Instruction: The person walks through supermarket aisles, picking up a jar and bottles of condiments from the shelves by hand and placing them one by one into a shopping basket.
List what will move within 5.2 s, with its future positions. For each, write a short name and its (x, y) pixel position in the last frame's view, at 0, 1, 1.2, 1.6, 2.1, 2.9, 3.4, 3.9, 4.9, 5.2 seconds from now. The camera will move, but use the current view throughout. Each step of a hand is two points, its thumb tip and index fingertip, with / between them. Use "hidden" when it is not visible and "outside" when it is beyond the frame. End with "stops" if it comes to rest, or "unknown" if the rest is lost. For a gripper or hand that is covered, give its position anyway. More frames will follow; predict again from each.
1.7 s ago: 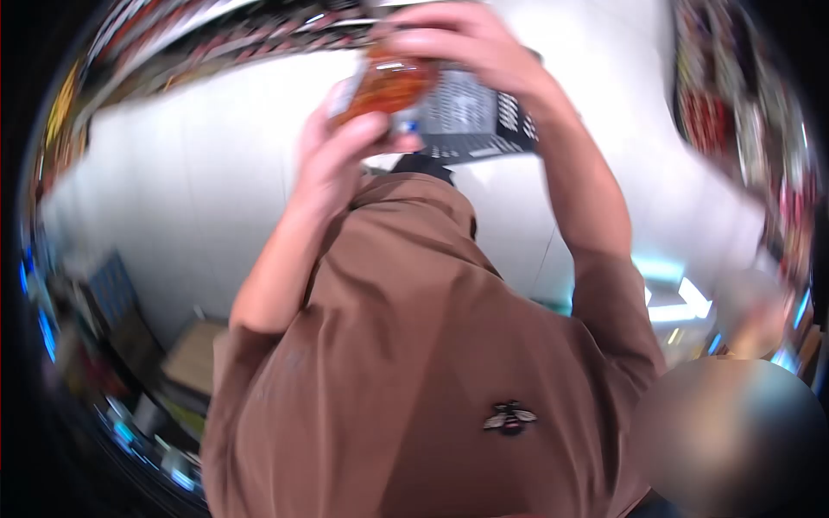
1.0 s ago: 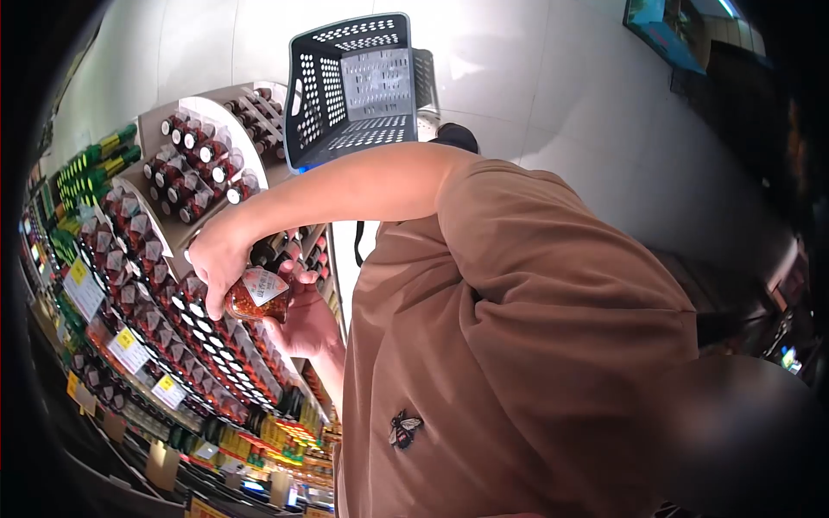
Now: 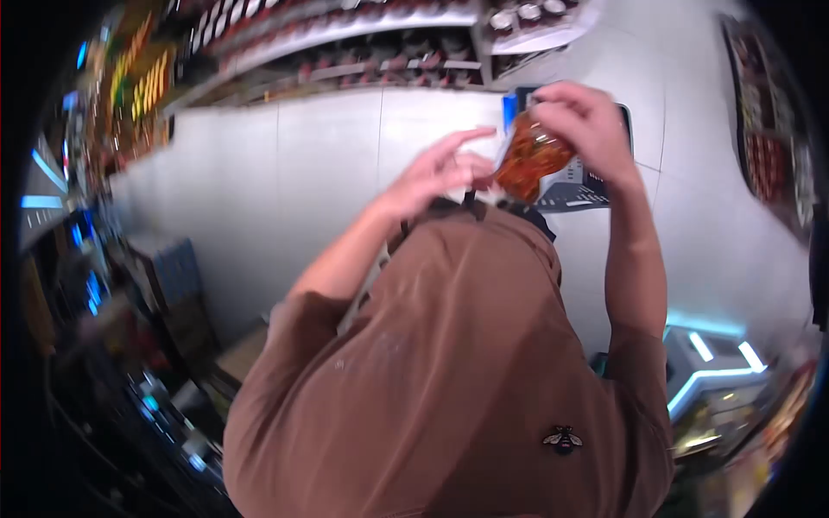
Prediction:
glass jar of red chili sauce: (532, 155) (656, 96) (654, 96) (613, 135) (596, 188) (521, 161) (350, 157) (544, 126) (558, 134) (555, 129)
gray shopping basket with blue handle: (578, 162) (578, 162) (578, 162) (578, 162) (578, 162) (578, 162) (578, 162) (578, 162) (577, 149) (577, 142)
left hand: (471, 174)/(488, 138) (384, 296)/(390, 293) (384, 296)/(390, 294) (375, 234)/(376, 223) (582, 179)/(600, 184) (529, 212)/(520, 156) (354, 196)/(348, 133) (440, 162)/(457, 120) (534, 136)/(538, 127) (536, 136)/(540, 131)
right hand: (537, 111)/(535, 111) (628, 49)/(617, 53) (628, 51)/(616, 55) (602, 85)/(606, 103) (600, 139)/(617, 163) (544, 138)/(525, 111) (355, 159)/(364, 113) (562, 142)/(577, 135) (548, 136)/(559, 148) (537, 130)/(548, 136)

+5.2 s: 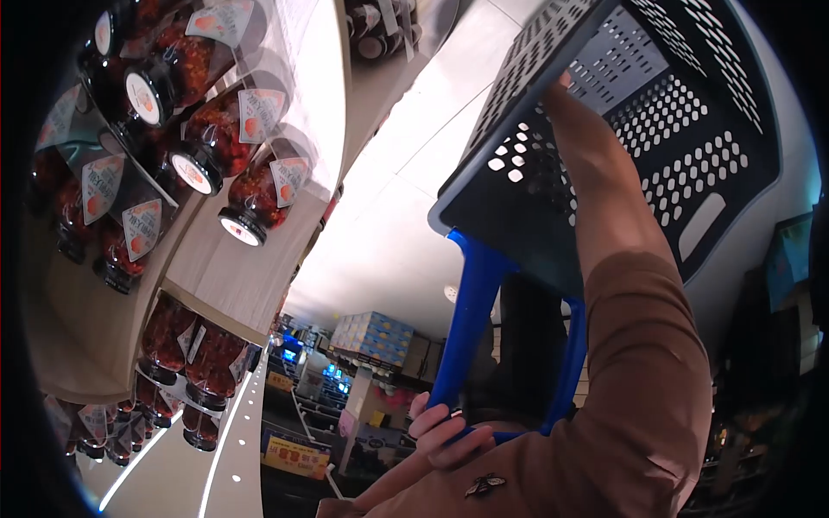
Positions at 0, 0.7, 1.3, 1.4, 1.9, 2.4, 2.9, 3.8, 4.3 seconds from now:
glass jar of red chili sauce: (546, 87) (506, 142) hidden hidden hidden hidden hidden hidden hidden
gray shopping basket with blue handle: (615, 136) (631, 187) (538, 398) (525, 394) (453, 377) (406, 375) (405, 393) (388, 392) (385, 362)
left hand: (493, 433)/(491, 434) (405, 426)/(396, 410) (435, 388)/(439, 382) (433, 389)/(437, 383) (406, 379)/(409, 374) (376, 385)/(379, 379) (352, 385)/(354, 379) (382, 385)/(385, 381) (404, 383)/(406, 379)
right hand: (520, 67)/(542, 54) (568, 246)/(576, 222) (493, 414)/(522, 410) (488, 409)/(515, 407) (450, 396)/(461, 389) (408, 390)/(419, 388) (388, 395)/(400, 388) (387, 394)/(397, 393) (392, 387)/(398, 393)

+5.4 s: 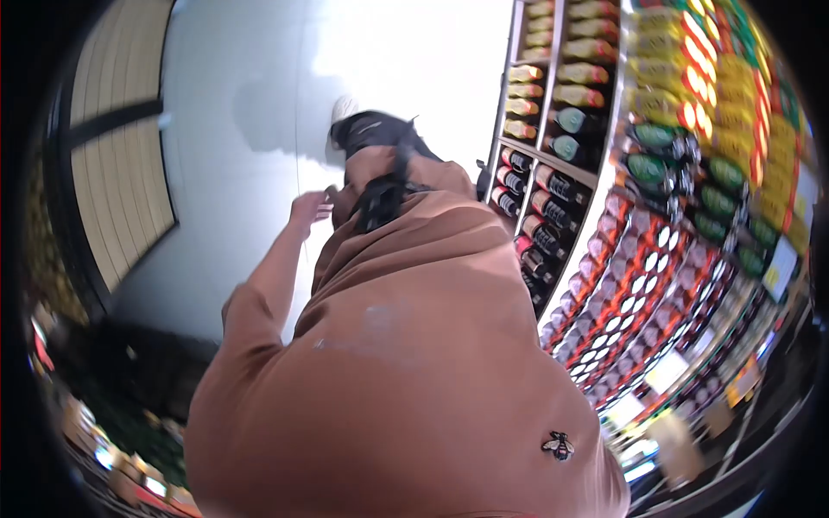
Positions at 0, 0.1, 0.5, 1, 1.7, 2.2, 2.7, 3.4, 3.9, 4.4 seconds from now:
gray shopping basket with blue handle: hidden hidden (445, 273) (430, 247) (438, 207) (453, 174) (450, 155) (463, 131) (456, 120) (456, 120)
left hand: (322, 192)/(324, 194) (312, 186)/(316, 189) (300, 122)/(301, 125) outside outside outside outside outside outside outside
right hand: (460, 285)/(457, 292) (458, 277)/(454, 284) (457, 276)/(452, 282) (455, 249)/(447, 250) (484, 169)/(470, 170) (514, 116)/(503, 116) (512, 89)/(502, 90) (538, 47)/(520, 51) (677, 177)/(674, 191) (680, 177)/(696, 190)

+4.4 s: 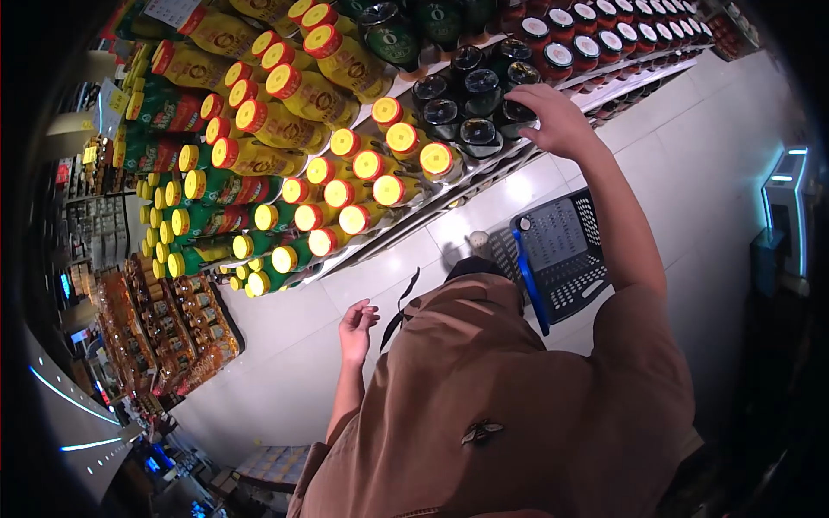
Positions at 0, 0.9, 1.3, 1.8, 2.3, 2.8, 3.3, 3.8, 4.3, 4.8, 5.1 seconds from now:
dark oyster sauce bottle with green label and orange cap: (517, 117) (532, 258) (467, 375) (431, 399) (428, 377) (431, 402) (383, 408) (381, 413) stops
left hand: (368, 310)/(369, 303) (434, 341)/(438, 309) (422, 424)/(460, 427) (404, 461)/(426, 446) (419, 428)/(401, 410) (421, 442)/(400, 415) (326, 422)/(325, 389) (321, 416)/(333, 390) (323, 425)/(328, 402) (325, 411)/(341, 382) (321, 418)/(338, 388)
right hand: (526, 129)/(511, 94) (562, 266)/(562, 223) (478, 410)/(478, 383) (416, 425)/(417, 402) (443, 419)/(433, 389) (446, 448)/(416, 411) (395, 464)/(384, 440) (393, 467)/(383, 443) (394, 468)/(386, 444) (400, 466)/(394, 445) (402, 450)/(403, 429)

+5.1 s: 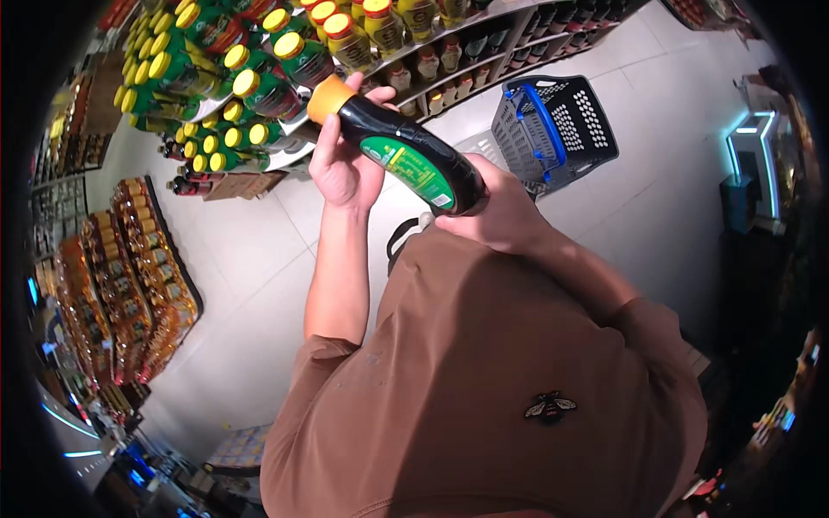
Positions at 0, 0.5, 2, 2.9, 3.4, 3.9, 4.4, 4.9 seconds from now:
gray shopping basket with blue handle: (554, 132) (554, 132) (573, 109) (572, 93) (572, 106) (561, 135) (519, 150) (501, 150)
dark oyster sauce bottle with green label and orange cap: (404, 152) (400, 163) (543, 130) (521, 131) (521, 131) (506, 140) (491, 150) (475, 161)
left hand: (322, 115)/(359, 76) (306, 142)/(342, 108) (556, 113)/(563, 110) (557, 108)/(563, 104) (420, 171)/(418, 168) (370, 330)/(374, 328) (357, 322)/(360, 316) (326, 307)/(329, 302)
right hand: (444, 218)/(444, 171) (462, 200)/(453, 152) (540, 131)/(543, 144) (529, 139)/(533, 145) (544, 102)/(539, 117) (519, 131)/(528, 134) (472, 172)/(485, 172) (458, 185)/(467, 188)

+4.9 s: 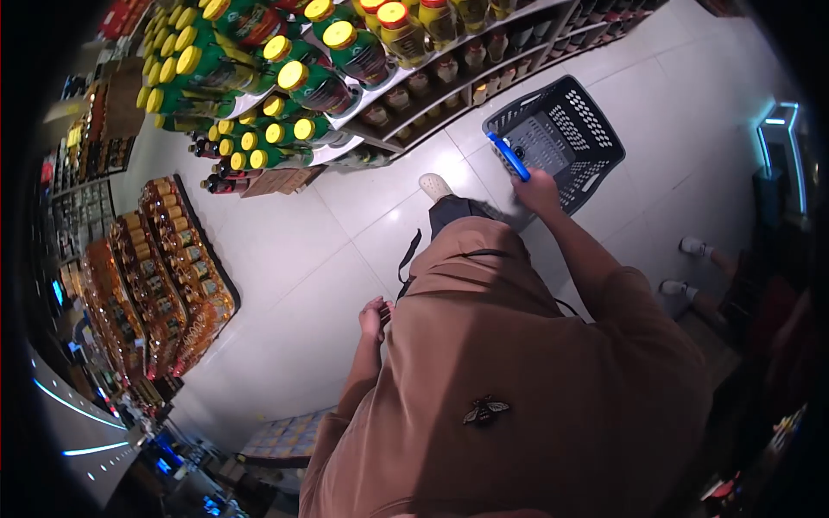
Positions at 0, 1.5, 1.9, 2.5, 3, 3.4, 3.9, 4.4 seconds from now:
gray shopping basket with blue handle: (554, 145) (433, 189) (384, 225) (357, 208) (342, 200) (319, 211) (260, 246) (234, 254)
dark oyster sauce bottle with green label and orange cap: (519, 153) hidden hidden hidden (415, 199) (398, 207) hidden hidden
left hand: (381, 302)/(383, 297) (286, 305)/(290, 300) (282, 321)/(288, 319) (239, 300)/(245, 297) (213, 259)/(218, 256) (209, 255)/(215, 253) (193, 274)/(198, 271) (184, 272)/(189, 269)
right hand: (517, 180)/(524, 182) (422, 215)/(430, 221) (372, 243)/(383, 245) (343, 251)/(351, 256) (322, 253)/(328, 260) (304, 261)/(307, 268) (256, 274)/(261, 278) (230, 278)/(234, 280)

